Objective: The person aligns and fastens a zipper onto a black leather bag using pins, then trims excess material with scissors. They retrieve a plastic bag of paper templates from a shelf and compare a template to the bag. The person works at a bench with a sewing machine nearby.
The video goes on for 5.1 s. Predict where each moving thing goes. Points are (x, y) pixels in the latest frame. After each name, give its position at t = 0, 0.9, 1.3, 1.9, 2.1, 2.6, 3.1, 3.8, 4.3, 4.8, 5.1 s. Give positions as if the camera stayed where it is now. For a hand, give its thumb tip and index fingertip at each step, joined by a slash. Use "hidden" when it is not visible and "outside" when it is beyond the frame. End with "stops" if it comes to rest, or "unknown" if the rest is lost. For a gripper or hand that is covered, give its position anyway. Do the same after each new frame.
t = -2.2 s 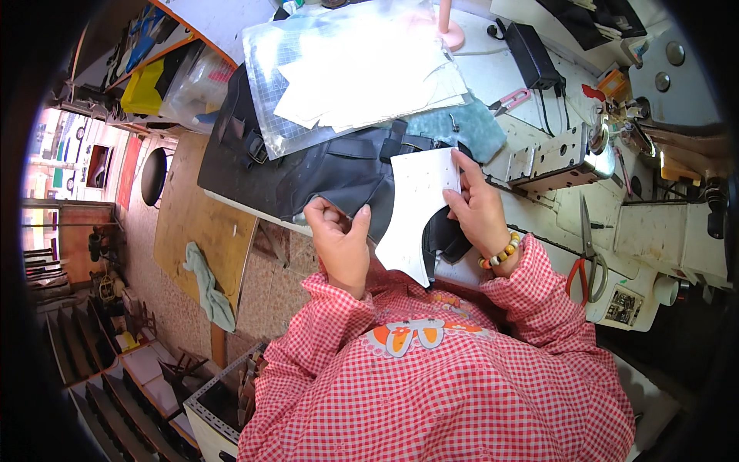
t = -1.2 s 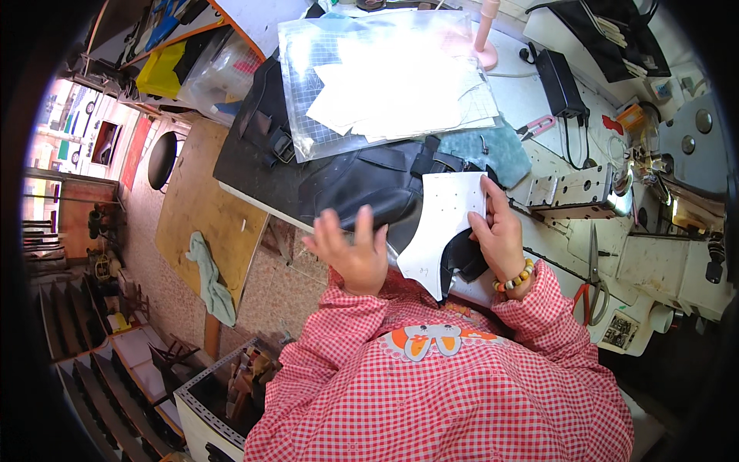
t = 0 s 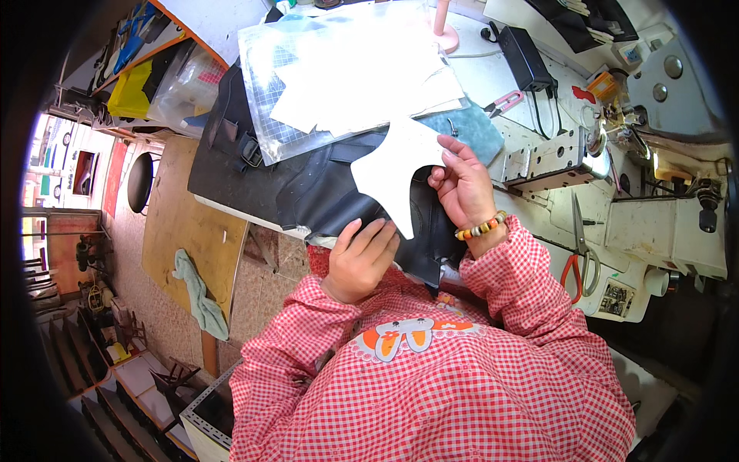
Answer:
curved paper template, white with red printed back: (395, 165) (404, 165) (398, 166) (413, 162) (414, 161) (416, 165) (413, 165) (406, 166) (406, 167) (387, 174) (391, 186)
black leather piece with strap and zipper: (364, 202) (367, 203) (362, 203) (361, 200) (361, 198) (359, 196) (357, 197) (358, 200) (357, 204) (352, 209) (384, 206)
left hand: (387, 251)/(393, 237) (382, 250)/(388, 236) (382, 251)/(389, 236) (384, 250)/(390, 235) (384, 250)/(391, 236) (386, 254)/(393, 241) (378, 258)/(377, 234) (378, 258)/(379, 232) (380, 262)/(382, 237) (378, 256)/(373, 238) (382, 262)/(365, 233)
right hand: (447, 150)/(441, 139) (450, 153)/(442, 138) (447, 154)/(440, 138) (452, 155)/(445, 137) (453, 155)/(446, 137) (453, 156)/(446, 139) (452, 155)/(446, 138) (451, 155)/(445, 138) (452, 155)/(445, 138) (441, 159)/(441, 134) (446, 184)/(465, 149)

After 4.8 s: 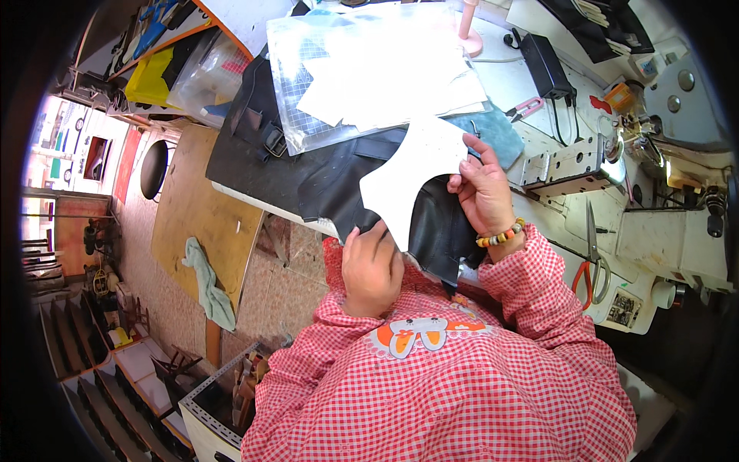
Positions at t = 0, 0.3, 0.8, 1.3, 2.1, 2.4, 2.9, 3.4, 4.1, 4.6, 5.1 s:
curved paper template, white with red printed back: (409, 171) (412, 184) (436, 201) (444, 204) (450, 212) (484, 177) (464, 208) (460, 214) (437, 224) (438, 213) (442, 208)
black leather piece with strap and zipper: (375, 202) (407, 197) stops
left hand: (395, 252)/(392, 233) (401, 258)/(386, 228) (405, 227)/(416, 218) (400, 246)/(393, 226) (430, 274)/(439, 255) (425, 270)/(429, 253) (420, 271)/(425, 250) (419, 272)/(433, 252) (433, 238)/(424, 214) (422, 266)/(409, 226) (420, 268)/(427, 240)
right hand: (463, 160)/(464, 135) (467, 184)/(486, 151) (502, 196)/(507, 174) (500, 183)/(499, 158) (458, 173)/(453, 161) (515, 163)/(516, 139) (444, 268)/(437, 263) (453, 275)/(449, 272) (467, 202)/(462, 186) (454, 197)/(455, 193) (462, 193)/(464, 188)

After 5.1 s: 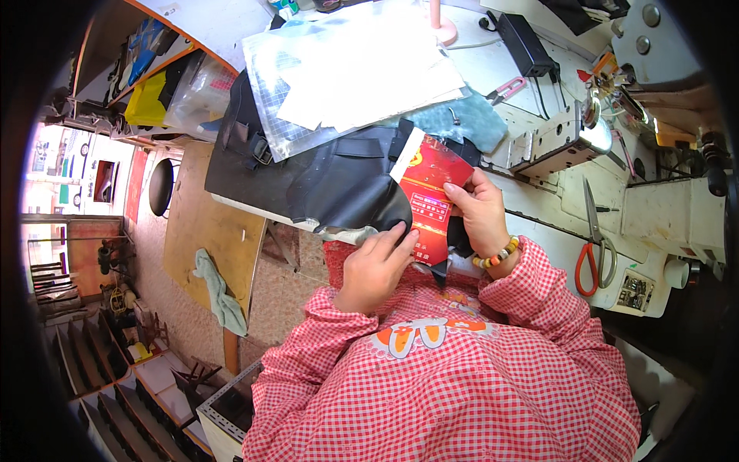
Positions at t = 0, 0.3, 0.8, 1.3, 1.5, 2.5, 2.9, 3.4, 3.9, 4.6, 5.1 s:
curved paper template, white with red printed back: (427, 199) (431, 193) (436, 191) (437, 194) (439, 196) (398, 194) (393, 192) (390, 185) (447, 198) (431, 182) (417, 183)
left hand: (411, 261)/(414, 232) (413, 266)/(414, 229) (423, 259)/(410, 221) (412, 255)/(412, 228) (407, 255)/(407, 233) (399, 248)/(403, 254) (392, 248)/(401, 248) (381, 245)/(379, 228) (406, 249)/(416, 231) (413, 251)/(418, 234) (401, 250)/(401, 233)
right hand: (446, 181)/(448, 177) (453, 179)/(451, 171) (457, 176)/(453, 167) (459, 176)/(452, 166) (466, 172)/(454, 170) (453, 186)/(447, 184) (454, 187)/(448, 184) (455, 188)/(448, 185) (475, 179)/(457, 171) (441, 162)/(443, 140) (431, 153)/(435, 132)

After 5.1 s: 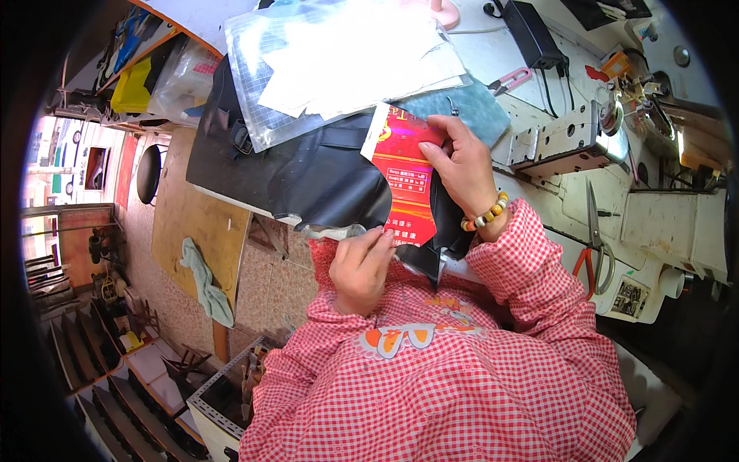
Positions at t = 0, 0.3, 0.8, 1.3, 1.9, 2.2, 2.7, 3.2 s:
left hand: (390, 248)/(390, 232) (383, 249)/(383, 233) (379, 252)/(378, 236) (387, 250)/(384, 232) (397, 247)/(394, 225) (370, 246)/(348, 219) (366, 249)/(350, 218) (352, 236)/(343, 209)
right hand: (425, 145)/(431, 122) (425, 147)/(430, 128) (429, 148)/(432, 135) (436, 146)/(435, 136) (440, 144)/(438, 133) stops

